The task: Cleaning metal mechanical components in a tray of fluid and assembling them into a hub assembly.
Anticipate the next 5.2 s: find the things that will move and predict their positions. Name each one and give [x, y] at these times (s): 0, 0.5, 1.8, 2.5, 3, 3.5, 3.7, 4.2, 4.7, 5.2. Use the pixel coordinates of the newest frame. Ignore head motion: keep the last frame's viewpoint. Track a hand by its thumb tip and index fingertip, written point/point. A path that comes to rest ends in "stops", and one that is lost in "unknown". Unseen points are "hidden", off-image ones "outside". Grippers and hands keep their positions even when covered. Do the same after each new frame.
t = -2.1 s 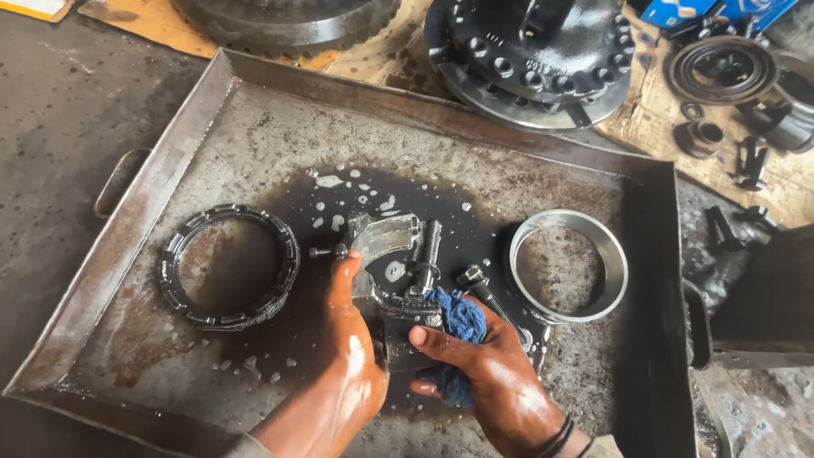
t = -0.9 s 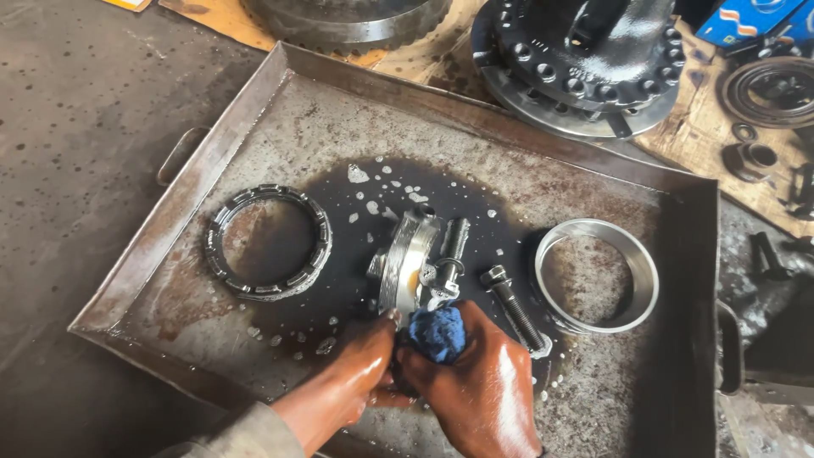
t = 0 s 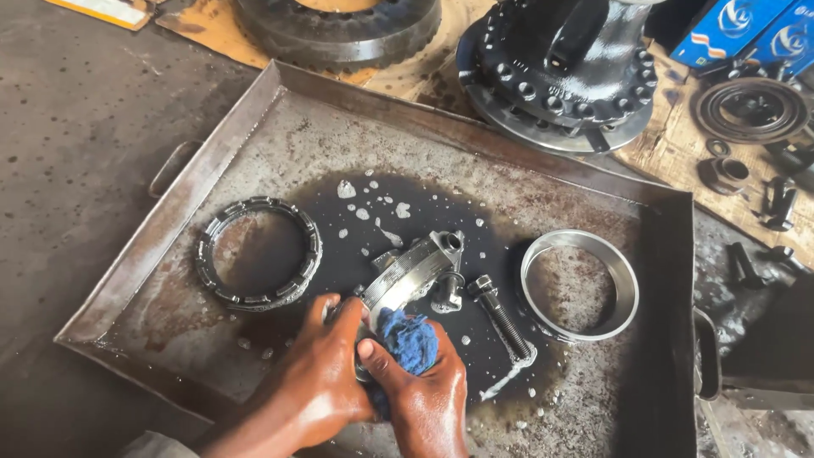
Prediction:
blue cleaning rag: [407, 342] [448, 310] [410, 254] [383, 268] [384, 330] [387, 318] [386, 306] [380, 301] [383, 346] [376, 307]
arched metal bearing cap: [407, 277] [392, 273] [379, 271] [396, 257] [408, 270] [408, 266] [407, 258] [403, 269] [394, 264] [406, 254]
left hand: [388, 407]/[362, 303] [339, 348]/[340, 304] [324, 342]/[335, 298] [323, 345]/[331, 314] [329, 359]/[327, 327] [332, 349]/[345, 266] [332, 350]/[344, 253] [334, 348]/[333, 240] [339, 324]/[327, 254] [331, 323]/[329, 260]
right hand: [363, 341]/[381, 331] [429, 313]/[438, 317] [407, 274]/[422, 250] [412, 281]/[408, 269] [391, 296]/[375, 299] [383, 294]/[376, 289] [368, 282]/[358, 265] [348, 289]/[344, 272] [373, 308]/[364, 306] [352, 282]/[357, 276]

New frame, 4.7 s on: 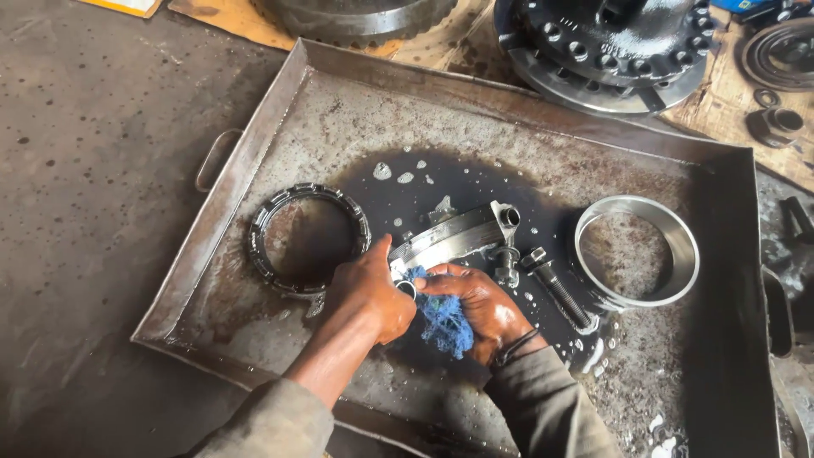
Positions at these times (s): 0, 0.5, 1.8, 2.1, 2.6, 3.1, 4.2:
blue cleaning rag: [444, 321] [440, 283] [513, 224] [502, 269] [446, 202] [447, 226] [453, 246]
arched metal bearing cap: [452, 238] [464, 228] [446, 247] [450, 241] [420, 240] [422, 242] [450, 234]
left hand: [403, 302]/[381, 232] [396, 302]/[383, 238] [395, 300]/[392, 246] [386, 305]/[392, 250] [392, 301]/[383, 264] [388, 301]/[381, 271] [391, 299]/[387, 250]
right hand: [431, 284]/[420, 282] [414, 260]/[417, 253] [497, 230]/[514, 215] [500, 270]/[511, 256] [439, 224]/[448, 209] [447, 255]/[444, 248] [454, 273]/[452, 264]

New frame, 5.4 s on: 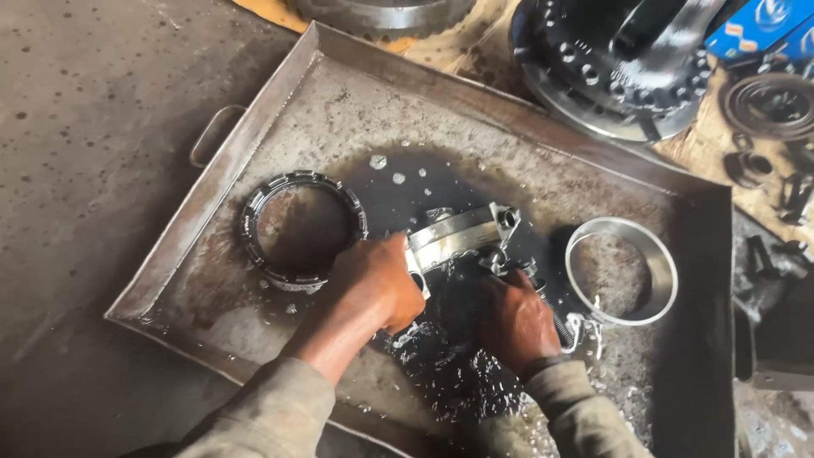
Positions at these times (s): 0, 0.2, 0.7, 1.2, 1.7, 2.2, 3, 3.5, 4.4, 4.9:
blue cleaning rag: hidden hidden [437, 219] [432, 234] [428, 254] [484, 267] [514, 271] [461, 294] [450, 272] [449, 236]
left hand: [395, 315]/[396, 260] [394, 324]/[394, 264] [394, 320]/[394, 261] [395, 308]/[394, 276] [393, 309]/[397, 279] [392, 318]/[398, 264] [387, 310]/[390, 282] [399, 299]/[390, 275] [382, 320]/[383, 286] [382, 305]/[380, 287]
right hand: [469, 323]/[470, 299] [465, 342]/[464, 302] [440, 271]/[434, 234] [451, 259]/[444, 237] [443, 288]/[439, 268] [501, 259]/[495, 262] [543, 263]/[531, 261] [437, 322]/[456, 278] [431, 316]/[439, 274] [451, 262]/[457, 232]

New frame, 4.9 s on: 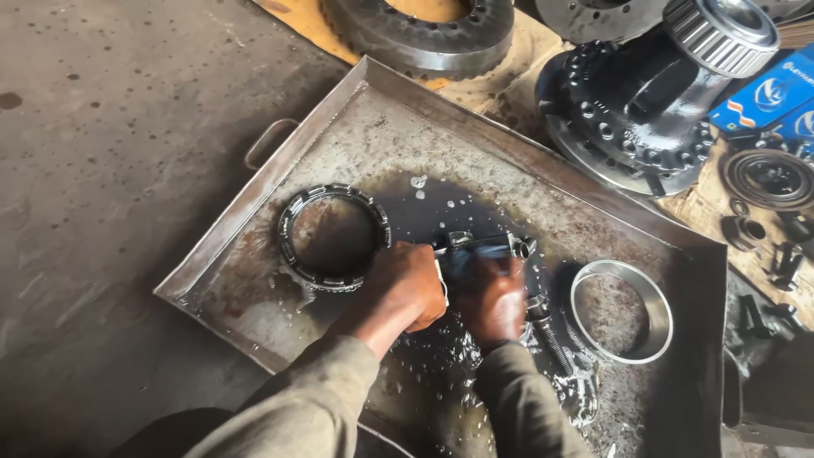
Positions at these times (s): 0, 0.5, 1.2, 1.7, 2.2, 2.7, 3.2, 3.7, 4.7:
blue cleaning rag: [471, 260] [455, 279] [503, 308] [564, 312] [536, 299] [523, 277] [481, 269] [446, 336] [486, 312]
arched metal bearing cap: [477, 251] [480, 253] [491, 259] [498, 260] [497, 260] [479, 261] [486, 250] [482, 256] [482, 261]
left hand: [411, 313]/[409, 297] [414, 319]/[413, 292] [421, 320]/[422, 270] [433, 325]/[444, 252] [428, 298]/[435, 248] [423, 320]/[423, 264] [424, 318]/[424, 277] [415, 310]/[418, 287] [435, 296]/[433, 268]
right hand: [471, 284]/[478, 257] [451, 282]/[450, 269] [519, 289]/[493, 284] [608, 279]/[552, 278] [524, 306]/[520, 300] [521, 262]/[518, 247] [468, 293]/[464, 260] [457, 351]/[449, 313] [494, 322]/[498, 300]

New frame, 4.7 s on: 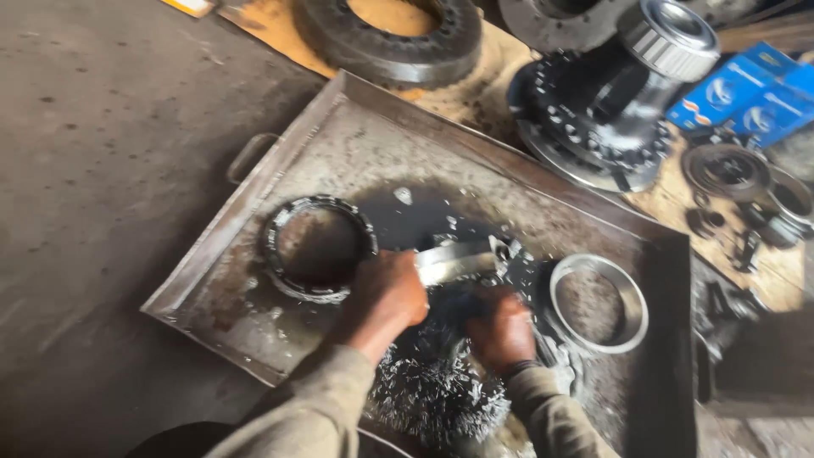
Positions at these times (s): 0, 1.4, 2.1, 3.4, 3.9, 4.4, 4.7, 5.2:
blue cleaning rag: [460, 312] [466, 345] [488, 324] [550, 252] [454, 254] [454, 262] stops
left hand: [410, 298]/[408, 272] [396, 333]/[408, 272] [397, 327]/[408, 262] [409, 329]/[417, 258] [408, 299]/[409, 310] [414, 297]/[408, 308] [409, 301]/[403, 307] [408, 301]/[404, 309]
right hand: [468, 320]/[472, 300] [460, 369]/[472, 325] [500, 322]/[485, 313] [561, 247]/[545, 219] [457, 248]/[451, 211] [454, 252]/[447, 223] stops

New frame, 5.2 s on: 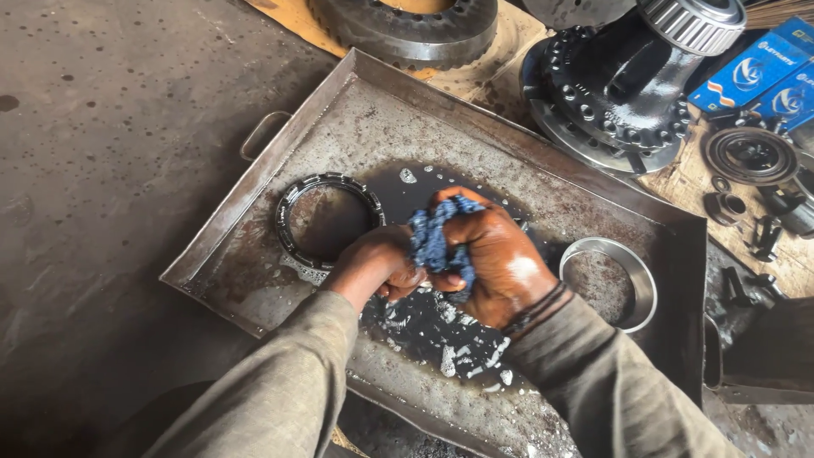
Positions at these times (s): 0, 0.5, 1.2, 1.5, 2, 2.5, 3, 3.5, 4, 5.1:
blue cleaning rag: [443, 242] [475, 301] [428, 313] [446, 257] [448, 288] [458, 238] [436, 255] [454, 344] [486, 368] [486, 368]
arched metal bearing cap: hidden [456, 243] [459, 246] [459, 246] [457, 243] [457, 245] [462, 239] [462, 247] [463, 248] [436, 260]
left hand: [405, 283]/[400, 291] [394, 306]/[396, 278] [385, 313]/[388, 279] [391, 292]/[405, 247] [392, 296]/[405, 254] [396, 309]/[407, 275] [399, 320]/[408, 267] [392, 319]/[411, 271] [388, 317]/[411, 268] [398, 320]/[392, 301]
right hand: [443, 236]/[435, 206] [470, 292]/[468, 273] [438, 321]/[427, 286] [449, 292]/[463, 252] [454, 298]/[461, 267] [451, 258]/[470, 224] [451, 287]/[439, 267] [477, 343]/[460, 320] [487, 294]/[494, 243] [455, 274]/[460, 236]

